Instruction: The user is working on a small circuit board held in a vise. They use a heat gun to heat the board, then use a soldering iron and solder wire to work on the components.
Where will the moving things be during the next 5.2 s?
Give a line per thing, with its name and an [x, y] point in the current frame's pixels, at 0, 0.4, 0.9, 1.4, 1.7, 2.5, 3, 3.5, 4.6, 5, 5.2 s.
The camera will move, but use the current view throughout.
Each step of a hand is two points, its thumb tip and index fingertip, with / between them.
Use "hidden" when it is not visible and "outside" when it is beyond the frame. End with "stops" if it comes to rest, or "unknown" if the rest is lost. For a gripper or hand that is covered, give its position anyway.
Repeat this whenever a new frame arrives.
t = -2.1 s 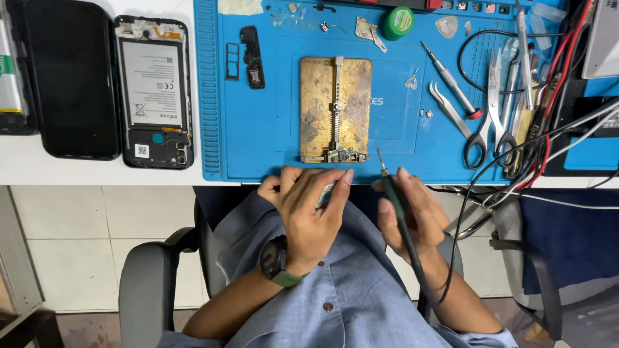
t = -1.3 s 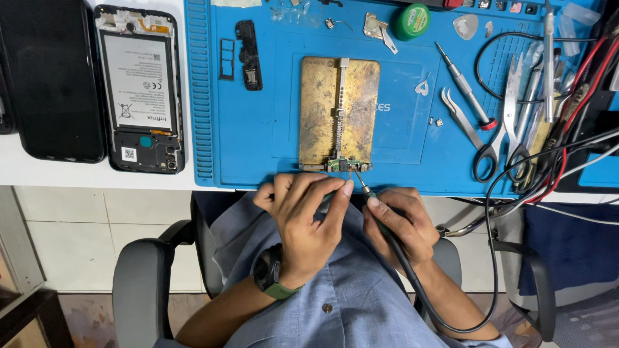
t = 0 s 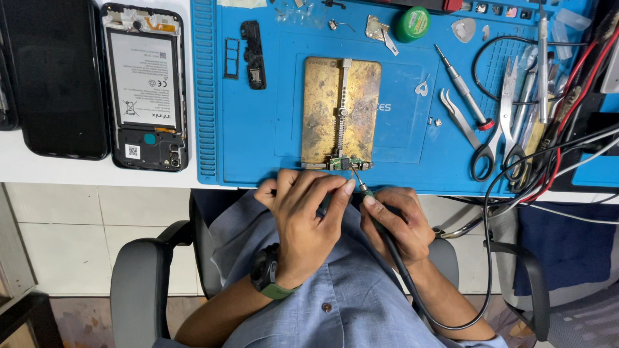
green-handled soldering iron: [378, 217] [379, 218] [380, 217] [378, 217] [377, 217] [383, 223] [380, 219] [374, 221] stops
right hand: [361, 202]/[364, 203] [361, 203]/[364, 202] [361, 206]/[366, 204] [361, 202]/[363, 200] [359, 203]/[361, 200] [369, 215]/[378, 206] [364, 205]/[370, 202] [363, 203]/[365, 200] [363, 204]/[364, 200] [366, 217]/[376, 212] [365, 213]/[374, 208]

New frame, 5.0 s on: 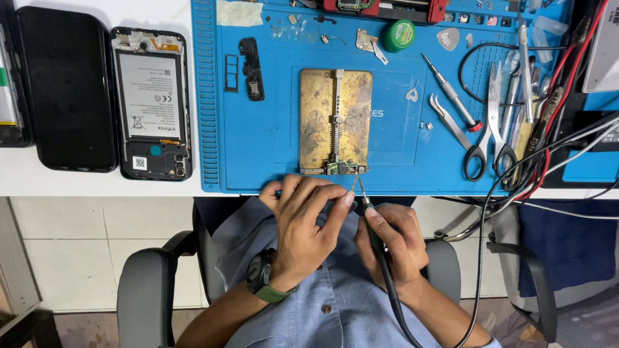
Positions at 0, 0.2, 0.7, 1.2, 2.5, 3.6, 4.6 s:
left hand: [351, 194]/[346, 200] [352, 191]/[347, 197] [352, 189]/[347, 196] [352, 191]/[348, 193] stops
right hand: [362, 218]/[371, 212] [361, 215]/[369, 208] [360, 209]/[367, 202] [359, 210]/[366, 202] stops

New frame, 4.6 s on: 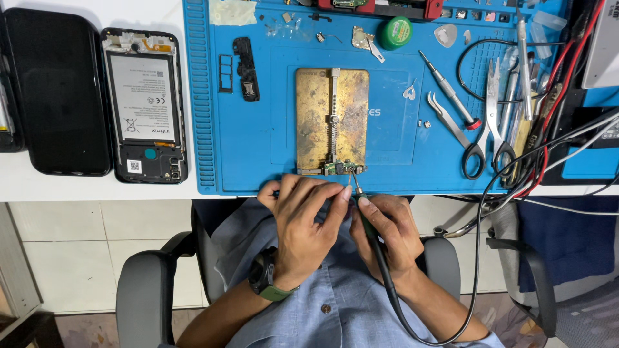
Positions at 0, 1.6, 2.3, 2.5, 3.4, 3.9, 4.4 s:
green-handled soldering iron: [368, 222] [512, 33] [464, 212] [421, 214] stops
desoldering wick spool with pink label: [324, 209] [303, 231] [325, 232] [329, 230] stops
small flux squeeze bottle: hidden hidden [411, 187] [380, 196] stops
left hand: [351, 188]/[344, 190] [293, 217]/[295, 211] [327, 210]/[325, 209] [334, 208]/[331, 208] stops
right hand: [357, 206]/[360, 201] [517, 11]/outside [405, 194]/[444, 195] [378, 206]/[405, 207] [382, 202]/[405, 207] stops

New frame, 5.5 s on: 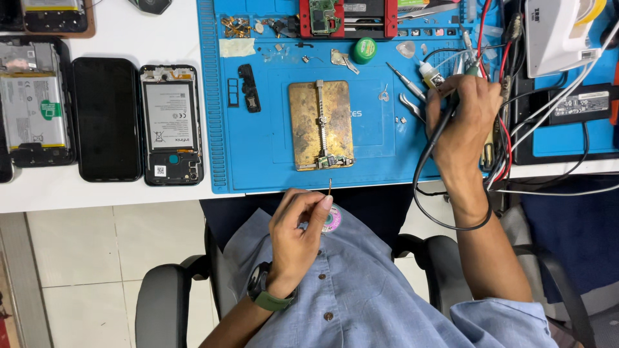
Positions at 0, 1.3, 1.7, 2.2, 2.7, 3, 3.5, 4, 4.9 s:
green-handled soldering iron: [460, 91] [376, 197] stops
desoldering wick spool with pink label: [328, 218] [342, 193] stops
left hand: [328, 200]/[327, 201] [343, 178]/[338, 177] [342, 175]/[338, 176] stops
right hand: [435, 89]/[445, 90] [364, 200]/[366, 182] [362, 196]/[365, 180] [359, 193]/[367, 177] [359, 194]/[369, 180] [359, 193]/[369, 178] [361, 193]/[371, 178] [360, 194]/[370, 179] [356, 194]/[364, 179]

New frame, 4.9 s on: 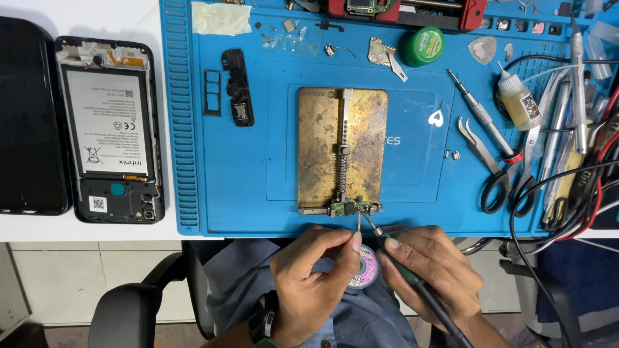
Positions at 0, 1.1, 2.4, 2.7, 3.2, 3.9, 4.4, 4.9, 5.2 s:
green-handled soldering iron: [402, 267] [415, 272] [390, 276] [390, 275] [393, 283] [393, 276] [390, 276] [386, 282] [386, 281]
right hand: [378, 259]/[393, 244] [393, 259]/[409, 247] [367, 259]/[386, 248] [367, 260]/[386, 247] [375, 266]/[391, 256] [372, 259]/[390, 248] [370, 258]/[387, 246] [368, 262]/[377, 249] [368, 261]/[377, 249]

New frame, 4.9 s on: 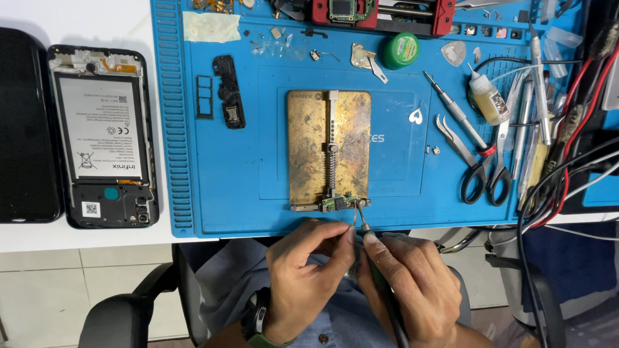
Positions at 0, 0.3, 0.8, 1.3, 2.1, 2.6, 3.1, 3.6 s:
green-handled soldering iron: [378, 270] [378, 269] [379, 270] [392, 279] [384, 271] [384, 270] [394, 278] [387, 268]
right hand: [361, 252]/[368, 239] [361, 252]/[369, 239] [360, 251]/[370, 239] [368, 264]/[386, 250] [362, 255]/[379, 240] [362, 252]/[378, 240] [375, 262]/[390, 249] [366, 253]/[382, 240]

